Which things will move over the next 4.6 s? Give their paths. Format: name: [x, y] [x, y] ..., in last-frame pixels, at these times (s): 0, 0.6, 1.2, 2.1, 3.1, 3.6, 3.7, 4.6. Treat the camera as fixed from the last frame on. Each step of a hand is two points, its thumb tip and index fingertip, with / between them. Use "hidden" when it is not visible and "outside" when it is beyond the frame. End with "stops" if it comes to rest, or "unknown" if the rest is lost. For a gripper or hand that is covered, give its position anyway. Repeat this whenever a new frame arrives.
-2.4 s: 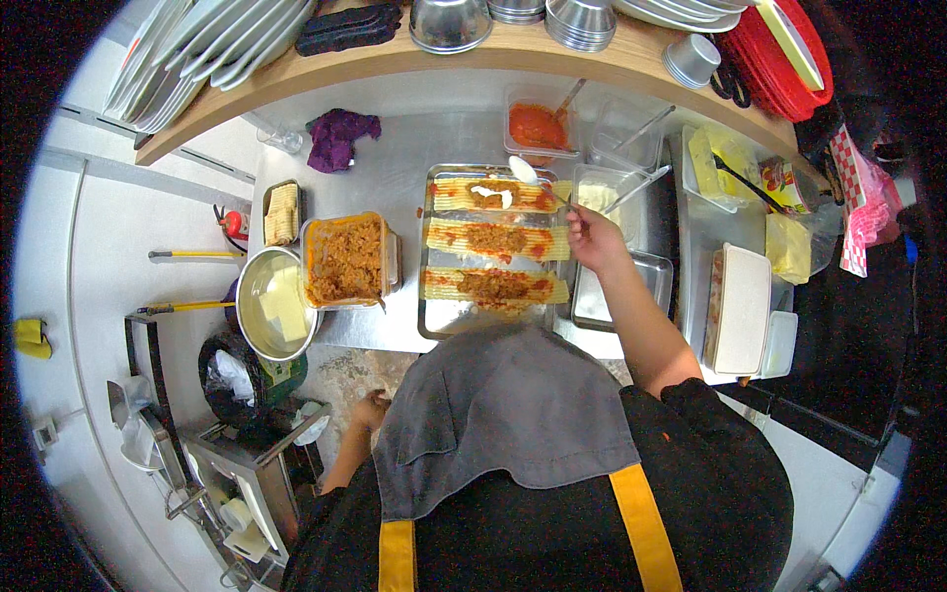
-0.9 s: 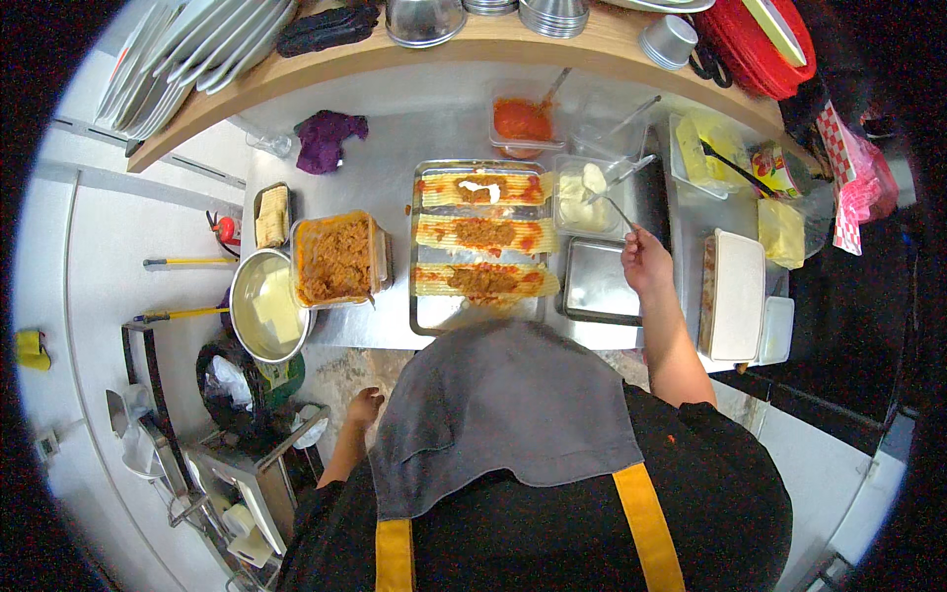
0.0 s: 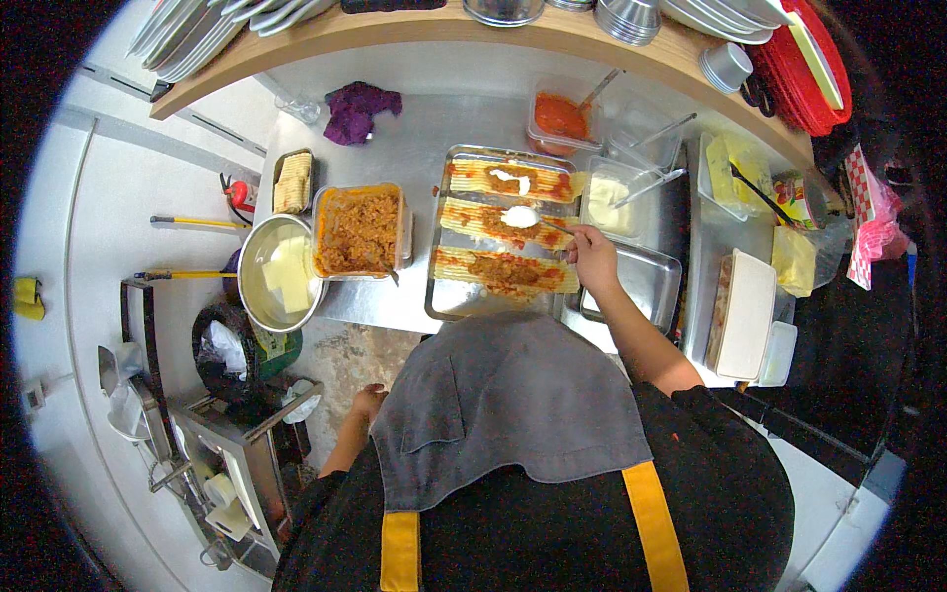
metal spoon: [545, 222] [557, 221] [556, 222] [537, 272] [615, 205] [629, 215] [630, 216] [526, 271]
right hand: [575, 234]/[568, 232] [592, 236]/[584, 233] [598, 243]/[588, 240] [574, 291]/[566, 281] [625, 212]/[622, 211] [650, 241]/[642, 236] [655, 245]/[647, 239] [560, 287]/[550, 273]

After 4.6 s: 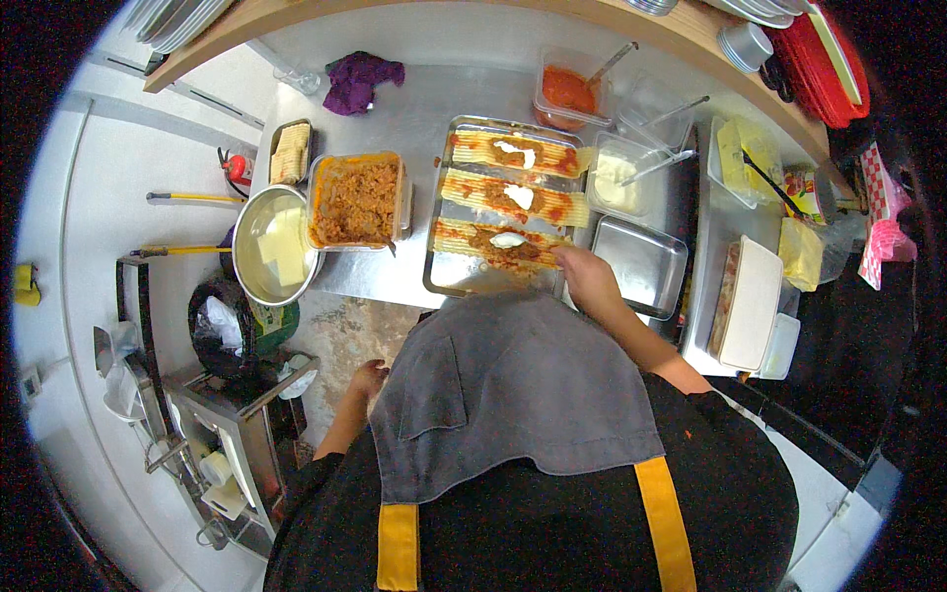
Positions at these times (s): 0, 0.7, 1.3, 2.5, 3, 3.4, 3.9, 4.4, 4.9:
metal spoon: [530, 244] [551, 258] [583, 248] [629, 195] [657, 202] stops
plastic tub of meat filling: [358, 201] [358, 201] [358, 201] [358, 201] [357, 197] [370, 140] [400, 85] stops
small steel pan: [638, 268] [638, 268] [638, 268] [638, 268] [638, 268] [639, 275] [648, 295] [654, 288] [654, 288]
large metal baking tray: [503, 209] [503, 209] [503, 209] [503, 209] [503, 209] [503, 209] [503, 209] [505, 215] [489, 228]
left hand: [388, 370]/[384, 362] [385, 364]/[379, 356] [387, 366]/[381, 357] [412, 332]/[407, 327] [342, 230]/[352, 227] [358, 166]/[371, 171] [390, 114]/[402, 118] [475, 297]/[476, 315] [439, 293]/[435, 294]
right hand: [563, 263]/[554, 249] [587, 287]/[578, 272] [621, 265]/[609, 261] [643, 204]/[640, 211] [675, 232]/[673, 238] [617, 319]/[621, 310] [623, 320]/[625, 320] [586, 335]/[592, 319] [587, 333]/[586, 316]

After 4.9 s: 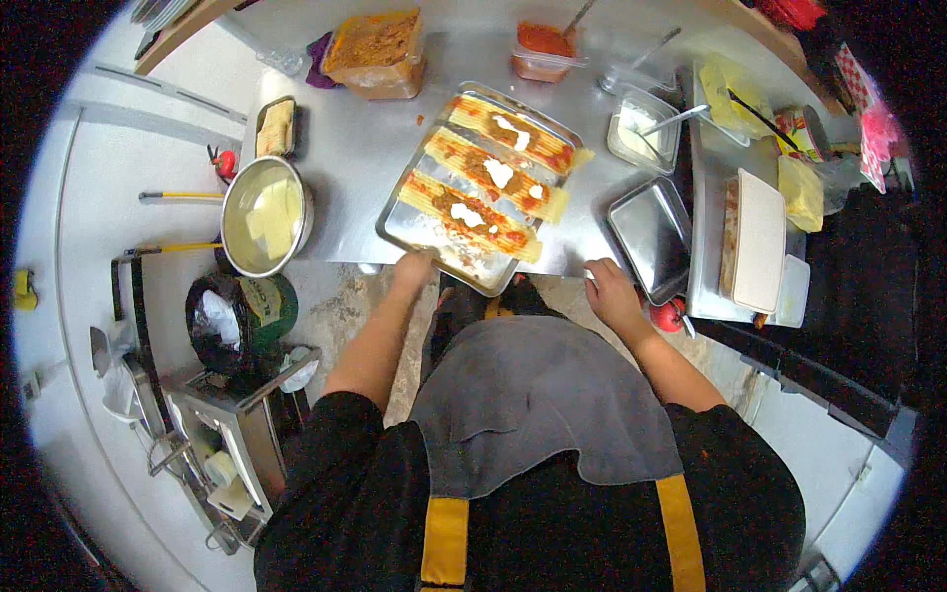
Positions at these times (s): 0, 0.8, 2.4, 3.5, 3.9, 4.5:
filled lasagna sheet: [469, 216] [456, 190] [451, 192] [443, 179] stops
left hand: [433, 259]/[430, 262] [475, 277]/[473, 263] [462, 242]/[452, 211] [427, 185]/[433, 184] [438, 189]/[432, 174] [452, 208]/[439, 168]
right hand: [590, 283]/[586, 266] [500, 264]/[495, 259] [470, 229]/[462, 216] [461, 202]/[448, 178] [463, 205]/[450, 180] [459, 207]/[450, 187]

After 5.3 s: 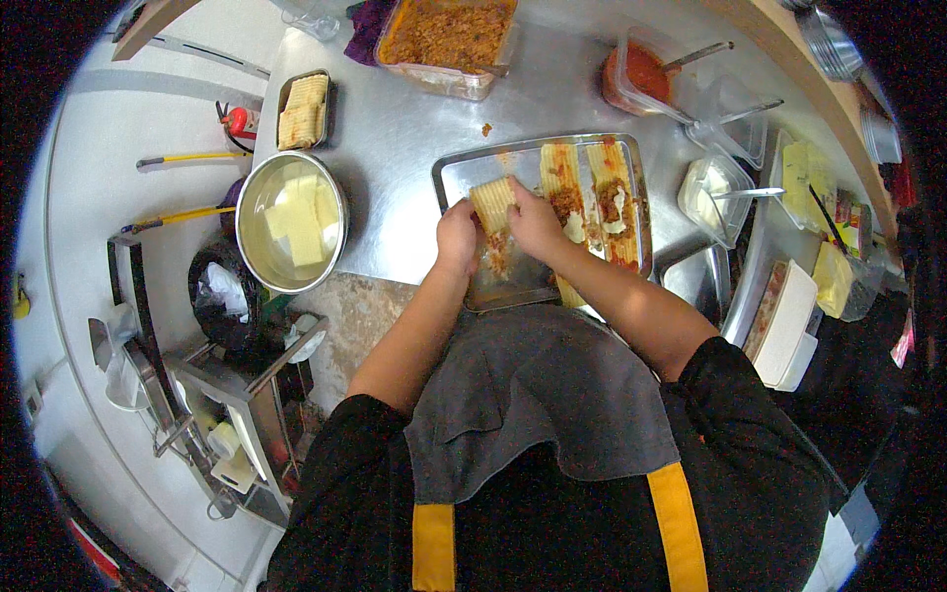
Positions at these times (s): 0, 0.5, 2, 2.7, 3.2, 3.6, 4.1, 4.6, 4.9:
filled lasagna sheet: [494, 203] [492, 205] [671, 283] [676, 274] stops
left hand: [471, 203]/[483, 197] [474, 205]/[463, 189] [465, 258]/[466, 255] [554, 302]/[559, 284] [559, 271]/[554, 266] [551, 220]/[539, 208] [556, 255]/[555, 220] [551, 212]/[537, 195] [544, 194]/[532, 186]
right hand: [511, 211]/[515, 183] [512, 231]/[509, 202] [677, 276]/[671, 268] [675, 285]/[691, 269] [579, 268]/[581, 264] [574, 233]/[574, 222] [568, 247]/[565, 227] [570, 213]/[568, 190] [569, 214]/[569, 184]

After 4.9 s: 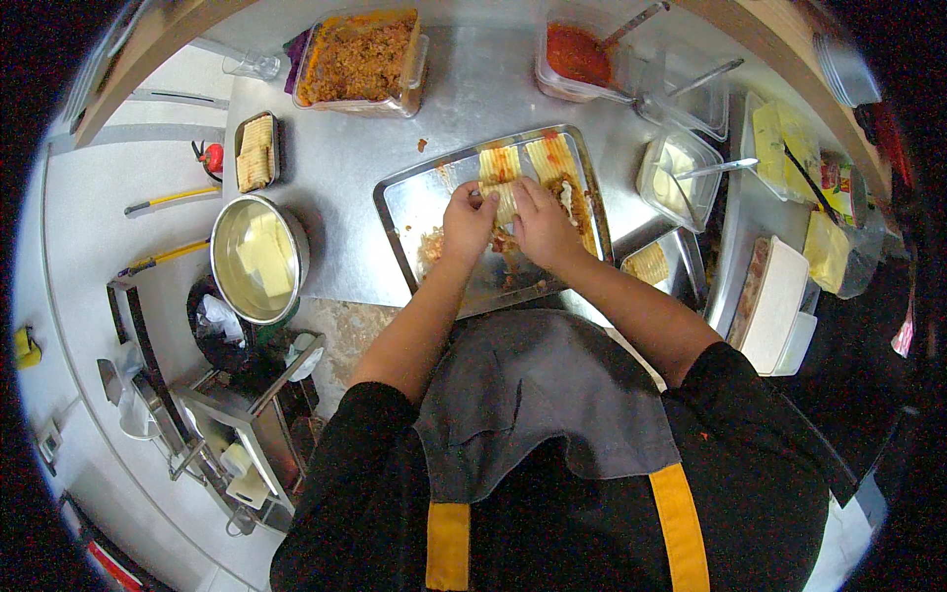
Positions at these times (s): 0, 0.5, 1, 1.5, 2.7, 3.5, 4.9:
left hand: [493, 197]/[482, 190] [485, 208]/[482, 197] [488, 217]/[485, 202] [497, 237]/[487, 201] [483, 196]/[477, 191] [500, 185]/[489, 171] [477, 214]/[468, 202]
right hand: [520, 214]/[516, 184] [535, 210]/[522, 179] [514, 229]/[500, 194] [509, 215]/[497, 187] [507, 229]/[497, 198] [515, 222]/[515, 221] [519, 224]/[524, 207]

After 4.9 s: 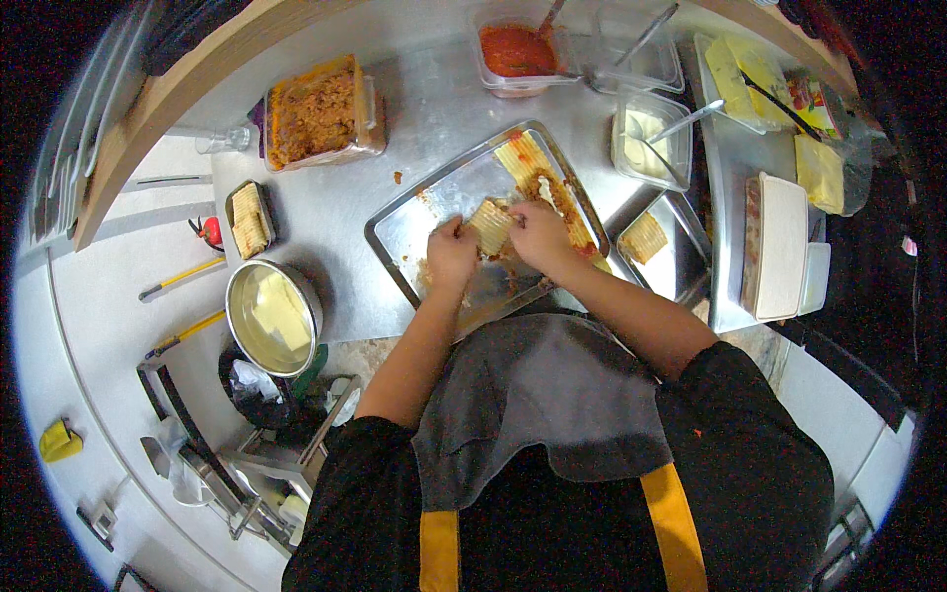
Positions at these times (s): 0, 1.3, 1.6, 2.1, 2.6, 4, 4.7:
filled lasagna sheet: [490, 225] [690, 223] [670, 218] stops
filled lasagna sheet: [549, 195] [549, 195] [549, 195] [549, 195] [544, 194] [534, 200] [533, 212]
left hand: [468, 228]/[458, 219] [479, 265]/[482, 266] [486, 274]/[485, 272] [523, 297]/[517, 284] [557, 280]/[554, 270] [544, 260]/[535, 226] [534, 224]/[519, 206]
right hand: [509, 229]/[510, 211] [693, 221]/[691, 209] [666, 212]/[664, 206] [670, 227]/[676, 222] [587, 273]/[579, 263] [554, 252]/[545, 227] [549, 228]/[547, 198]

